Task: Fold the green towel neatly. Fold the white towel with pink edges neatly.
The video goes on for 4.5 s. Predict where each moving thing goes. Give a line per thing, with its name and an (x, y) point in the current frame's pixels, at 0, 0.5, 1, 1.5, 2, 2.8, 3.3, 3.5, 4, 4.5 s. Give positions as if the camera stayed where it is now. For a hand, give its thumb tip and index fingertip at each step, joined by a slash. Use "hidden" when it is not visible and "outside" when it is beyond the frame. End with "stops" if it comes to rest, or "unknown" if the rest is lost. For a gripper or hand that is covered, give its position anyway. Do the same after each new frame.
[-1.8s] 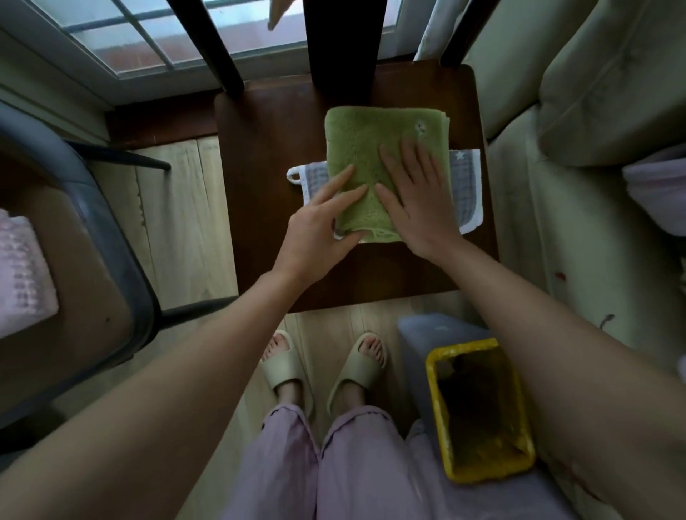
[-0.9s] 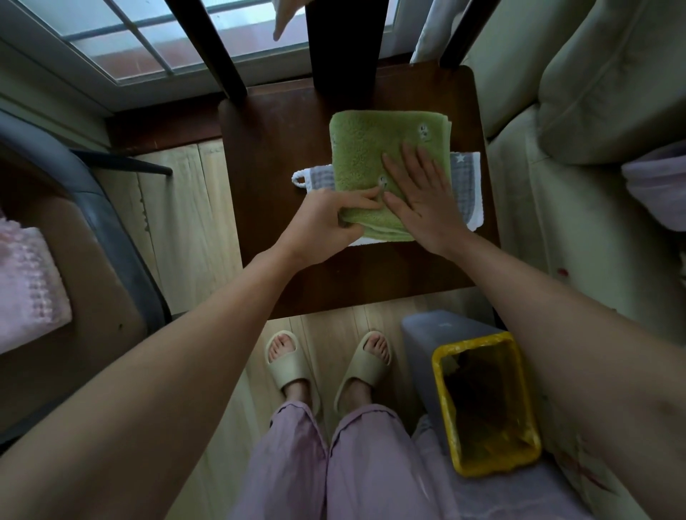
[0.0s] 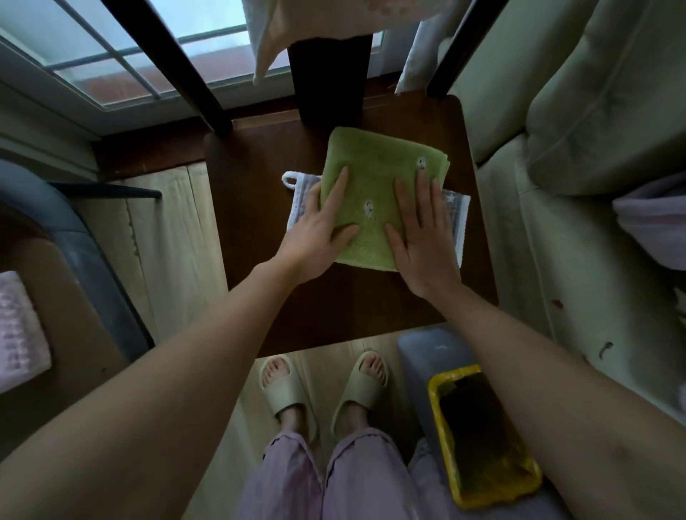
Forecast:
green towel: (381, 198) (339, 216) (258, 230) (300, 207) (277, 199) (299, 204) stops
gray towel with white stars: (454, 220) (430, 217) (342, 236) (399, 202) (422, 218) stops
white towel with pink edges: (332, 19) (332, 19) (332, 19) (332, 19) (332, 19) (332, 19) (332, 19) outside outside outside
left hand: (358, 224)/(343, 165) (323, 206)/(314, 163) (213, 228)/(188, 182) (266, 209)/(241, 168) (312, 217)/(288, 168) (325, 191)/(311, 152) unknown
right hand: (387, 223)/(403, 180) (364, 236)/(368, 187) (324, 282)/(314, 232) (366, 251)/(402, 209) (380, 225)/(401, 179) (391, 196)/(407, 160) unknown

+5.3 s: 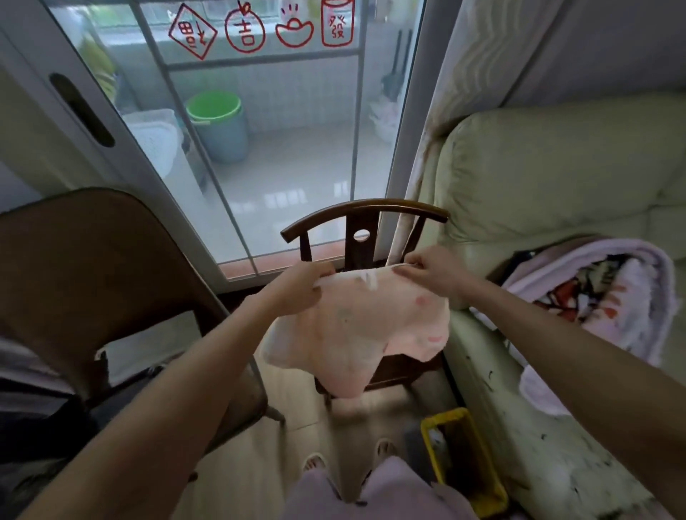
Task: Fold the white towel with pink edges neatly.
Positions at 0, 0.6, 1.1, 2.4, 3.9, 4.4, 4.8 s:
white towel with pink edges: (359, 324) (370, 325) (350, 308) (370, 323) (331, 297) (341, 273) (325, 283)
left hand: (321, 282)/(337, 281) (359, 270)/(366, 284) (306, 268)/(313, 278) (354, 283)/(351, 277) (325, 232)/(328, 220) (338, 245)/(336, 225) (321, 228)/(322, 221)
right hand: (395, 266)/(415, 281) (359, 281)/(354, 290) (388, 298)/(393, 304) (355, 265)/(348, 271) (352, 266)/(361, 259) (383, 248)/(365, 244) (346, 265)/(348, 262)

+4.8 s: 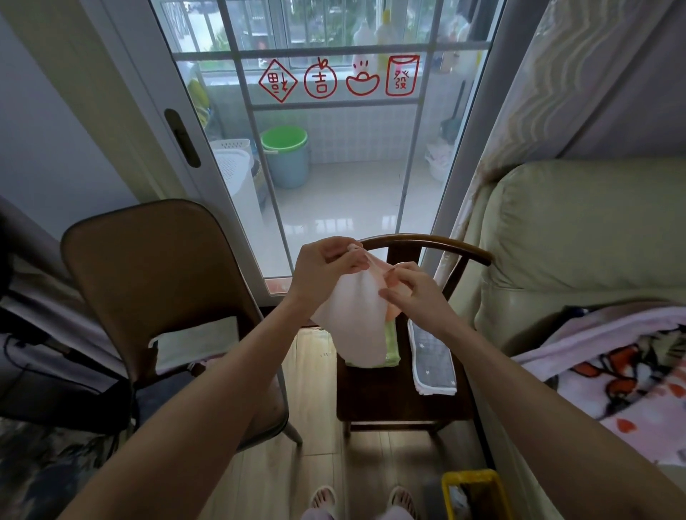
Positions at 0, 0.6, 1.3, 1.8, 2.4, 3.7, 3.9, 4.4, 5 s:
white towel with pink edges: (359, 308) (374, 311) (388, 304) (390, 303) (377, 304) (395, 327) (397, 306) (390, 346) (391, 337)
left hand: (360, 253)/(362, 248) (333, 252)/(335, 252) (336, 269)/(332, 271) (327, 264)/(324, 266) (311, 261)/(310, 266) (350, 313)/(349, 314) (357, 305)/(354, 305) (360, 373)/(358, 374) (361, 324)/(357, 325)
right hand: (380, 291)/(382, 289) (403, 289)/(416, 304) (420, 275)/(423, 265) (421, 273)/(437, 284) (423, 283)/(426, 278) (437, 319)/(442, 318) (437, 313)/(441, 307) (432, 377)/(429, 371) (421, 331)/(421, 336)

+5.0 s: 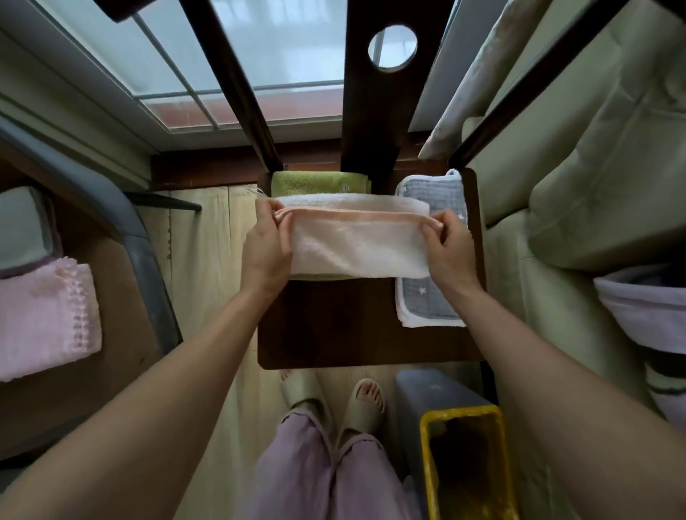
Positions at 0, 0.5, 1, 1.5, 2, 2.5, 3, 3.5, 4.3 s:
left hand: (290, 210)/(285, 210) (316, 215)/(317, 198) (340, 190)/(333, 193) (338, 209)/(331, 204) (319, 191)/(307, 203) (327, 210)/(325, 191) (344, 215)/(331, 182) (373, 233)/(369, 199) (265, 249)/(268, 243)
right hand: (424, 220)/(423, 231) (391, 199)/(399, 189) (368, 199)/(378, 205) (408, 206)/(414, 197) (399, 198)/(402, 201) (363, 205)/(366, 180) (424, 210)/(439, 193) (410, 252)/(414, 261) (302, 234)/(299, 200)

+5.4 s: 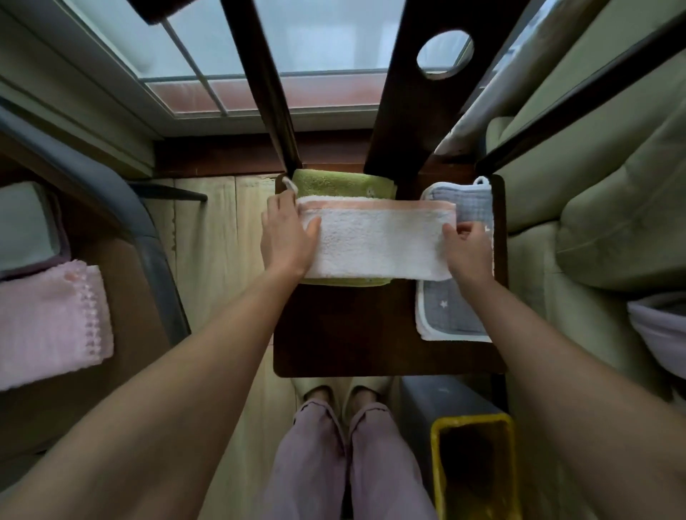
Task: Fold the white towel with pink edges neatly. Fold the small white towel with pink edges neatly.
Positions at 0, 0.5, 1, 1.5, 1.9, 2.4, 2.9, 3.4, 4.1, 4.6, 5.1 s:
white towel with pink edges: (375, 240) (376, 244) (460, 257) (450, 259) (454, 261) (454, 261) (454, 261) (454, 261) hidden hidden hidden
left hand: (315, 213)/(296, 193) (323, 225)/(308, 208) (473, 183)/(468, 180) (501, 186)/(493, 184) (491, 222)/(514, 198) (478, 240)/(492, 206) (369, 221)/(352, 217) unknown
right hand: (448, 223)/(452, 228) (451, 223)/(450, 227) (517, 313)/(520, 312) (481, 327)/(478, 330) (470, 287)/(506, 276) (430, 281)/(477, 262) (472, 303)/(470, 298) unknown

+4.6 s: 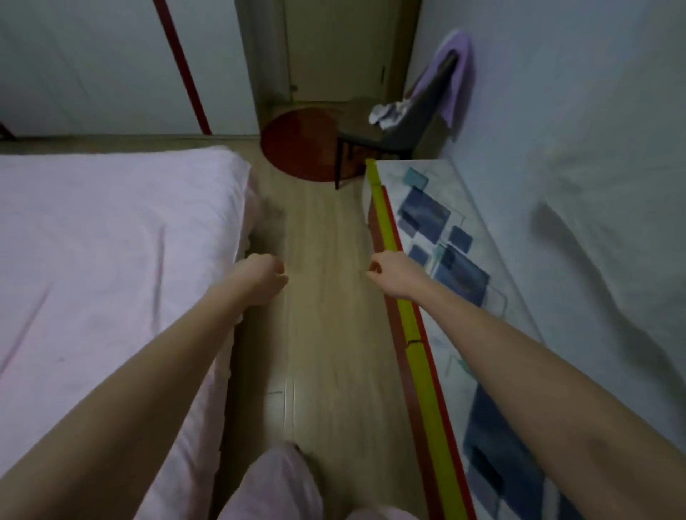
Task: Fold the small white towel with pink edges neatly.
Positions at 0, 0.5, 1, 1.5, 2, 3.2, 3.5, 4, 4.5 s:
small white pink-edged towel with colorful print: (390, 114) (390, 114) (390, 114) (390, 114) (389, 112) (383, 52) (378, 45) (385, 60) (379, 46)
left hand: (285, 273)/(277, 282) (306, 130)/(303, 133) (329, 78)/(327, 81) (334, 57)/(332, 62) (351, 67)/(349, 74) (382, 7)/(389, 11) outside/(385, 8) (390, 5)/(389, 14) outside/(387, 3)
right hand: (369, 269)/(375, 277) (369, 138)/(373, 147) (376, 81)/(378, 87) (376, 69)/(378, 75) (383, 88)/(384, 91) (385, 10)/(383, 18) outside (396, 31)/(391, 30) outside/(388, 9)

